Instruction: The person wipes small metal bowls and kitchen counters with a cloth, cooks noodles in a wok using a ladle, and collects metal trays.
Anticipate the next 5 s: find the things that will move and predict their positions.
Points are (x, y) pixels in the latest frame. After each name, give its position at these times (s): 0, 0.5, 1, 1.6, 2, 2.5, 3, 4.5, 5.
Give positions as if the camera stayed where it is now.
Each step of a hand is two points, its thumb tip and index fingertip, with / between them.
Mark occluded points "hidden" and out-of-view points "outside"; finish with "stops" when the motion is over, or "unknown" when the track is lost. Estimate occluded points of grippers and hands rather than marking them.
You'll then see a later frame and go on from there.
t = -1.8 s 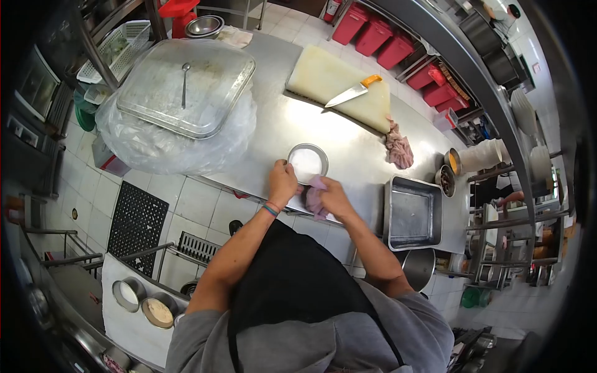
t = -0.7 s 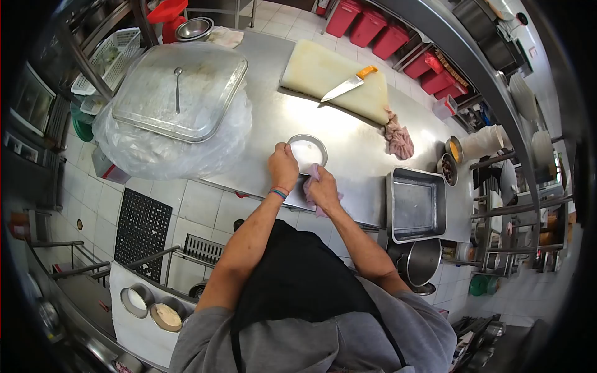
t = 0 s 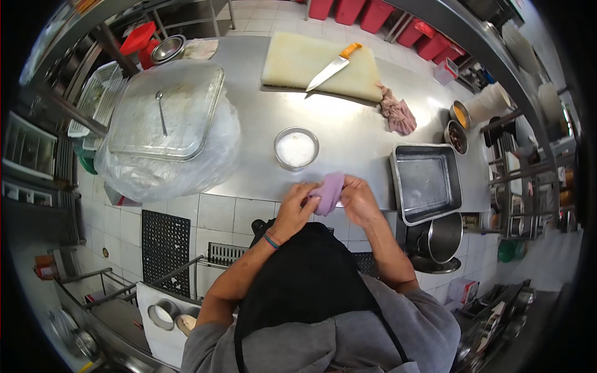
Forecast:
small metal bowl of white powder: (297, 149) (298, 149) (304, 162) (287, 183) (269, 176) (252, 202) (121, 298) (137, 309) (137, 309)
purple cloth: (327, 193) (335, 175) (326, 159) (303, 165) (293, 192) (282, 221) (271, 184) (260, 201) (259, 183)
left hand: (318, 199)/(317, 184) (282, 138)/(279, 136) (288, 168)/(282, 163) (267, 191)/(261, 188) (255, 187)/(252, 181) (237, 216)/(235, 205) (125, 312)/(122, 312) (113, 290)/(100, 295) (194, 149)/(185, 132)
right hand: (341, 192)/(328, 178) (322, 180)/(339, 166) (330, 170)/(330, 156) (301, 158)/(288, 160) (297, 172)/(278, 172) (269, 203)/(255, 211) (267, 164)/(252, 172) (255, 183)/(244, 187) (269, 178)/(267, 165)

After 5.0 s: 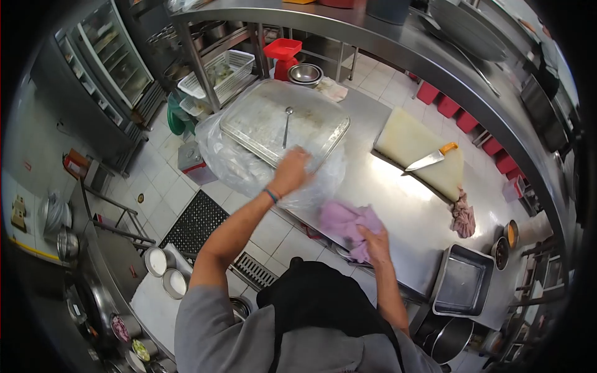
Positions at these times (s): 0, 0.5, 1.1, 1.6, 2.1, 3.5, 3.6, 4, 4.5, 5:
purple cloth: (350, 227) (397, 240) (393, 237) (380, 233) (381, 234) (377, 219) stops
small metal spoon: (286, 126) (287, 118) (254, 154) (181, 323) (221, 337) hidden hidden hidden hidden hidden
large flat metal tray: (285, 127) (285, 127) (285, 127) (285, 127) (285, 127) (286, 112) (297, 114) (383, 175) (449, 213) (415, 205)
left hand: (311, 174)/(310, 156) (285, 138)/(281, 135) (226, 149)/(227, 151) (170, 324)/(165, 316) (216, 343)/(210, 336) (292, 127)/(288, 121) (301, 130)/(296, 125) (406, 212)/(404, 199) (395, 238)/(380, 225) (382, 225)/(386, 225)
right hand: (360, 227)/(362, 216) (399, 250)/(405, 241) (396, 241)/(398, 235) (385, 232)/(386, 228) (383, 233)/(384, 229) (388, 232)/(397, 217) (391, 229)/(402, 212) (396, 238)/(412, 219) (452, 271)/(450, 264) (441, 292)/(423, 282)

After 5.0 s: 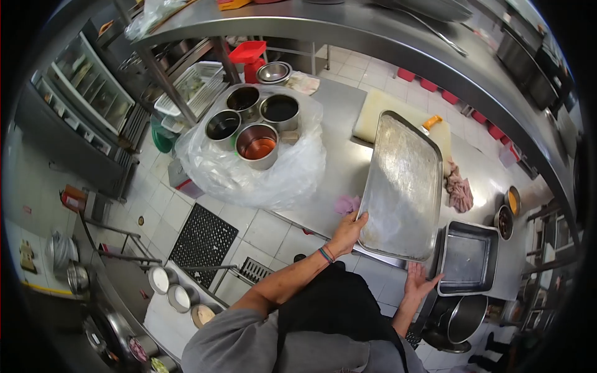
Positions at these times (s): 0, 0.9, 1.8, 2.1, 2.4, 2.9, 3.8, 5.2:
large flat metal tray: (402, 186) (396, 190) (391, 194) (397, 200) (393, 195) (355, 190) (255, 253) (244, 257)
deep rectangular metal pan: (468, 258) (464, 229) (387, 177) (401, 180) (396, 176) (362, 186) (269, 254) (251, 261)
left hand: (367, 214)/(373, 212) (352, 211)/(357, 209) (342, 221)/(344, 218) (346, 227)/(353, 209) (338, 226)/(341, 213) (316, 250)/(318, 222) (267, 344)/(240, 317) (241, 327)/(233, 307)
right hand: (444, 273)/(424, 265) (446, 294)/(444, 288) (422, 246)/(418, 247) (418, 244)/(416, 243) (407, 251)/(405, 246) (452, 223)/(425, 206) (317, 234)/(306, 226) (341, 227)/(311, 215)

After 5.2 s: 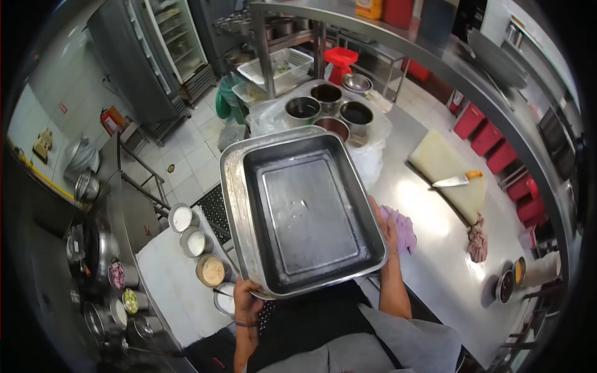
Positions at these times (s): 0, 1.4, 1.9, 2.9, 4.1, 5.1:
purple cloth: (401, 230) (401, 230) (401, 230) (391, 227) (407, 202) (407, 202)
large flat metal tray: (300, 213) (417, 280) (446, 291) (459, 279) stops
deep rectangular metal pan: (312, 214) (424, 292) (452, 301) (467, 288) stops
small glass spice jar: (357, 140) (357, 140) (357, 140) (357, 140) hidden (553, 230)
left hand: (256, 285)/(257, 263) (359, 288)/(371, 277) (373, 292)/(377, 283) (312, 266)/(313, 255) (313, 239)/(312, 237) (345, 249)/(347, 247)
right hand: (394, 213)/(368, 199) (411, 338)/(405, 330) (433, 341)/(434, 333) (389, 222)/(396, 211) (353, 139)/(354, 140) (548, 230)/(560, 223)

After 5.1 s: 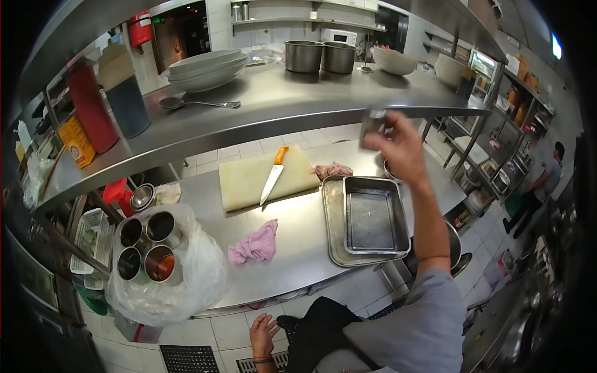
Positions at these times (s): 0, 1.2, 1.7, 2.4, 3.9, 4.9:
purple cloth: (255, 244) (255, 244) (233, 293) (240, 309) (249, 275) (253, 275)
small glass spice jar: (373, 129) (365, 64) stops
green spatula: (153, 280) (153, 280) (153, 280) (153, 280) (111, 325) (277, 84)
left hand: (265, 319)/(265, 316) (260, 327)/(263, 325) (253, 349)/(244, 347) (252, 349)/(244, 348) (114, 346)/(113, 341) (297, 115)/(293, 88)
right hand: (367, 139)/(373, 116) (324, 210)/(318, 212) (249, 303)/(236, 294) (243, 293)/(237, 289) (275, 281)/(271, 273) (278, 280)/(273, 272)

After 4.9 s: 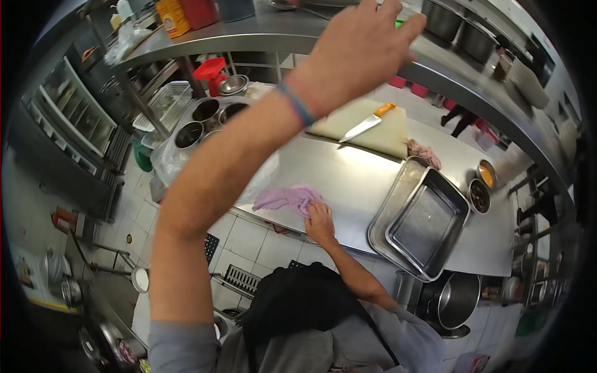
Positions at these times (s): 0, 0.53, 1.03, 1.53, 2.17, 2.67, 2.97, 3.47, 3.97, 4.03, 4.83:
purple cloth: (289, 200) (294, 202) (294, 210) (314, 206) (305, 214) hidden hidden hidden hidden hidden hidden
left hand: (401, 52)/(405, 21) (282, 207)/(281, 194) (291, 220)/(289, 213) (280, 247)/(274, 240) (292, 291)/(283, 283) (281, 365)/(278, 364) outside outside outside outside outside
right hand: (308, 218)/(309, 208) (302, 208)/(303, 201) (299, 228)/(299, 221) (322, 189)/(323, 187) (298, 215)/(300, 201) (279, 257)/(274, 243) (250, 291)/(240, 280) (265, 282)/(257, 269) outside outside outside

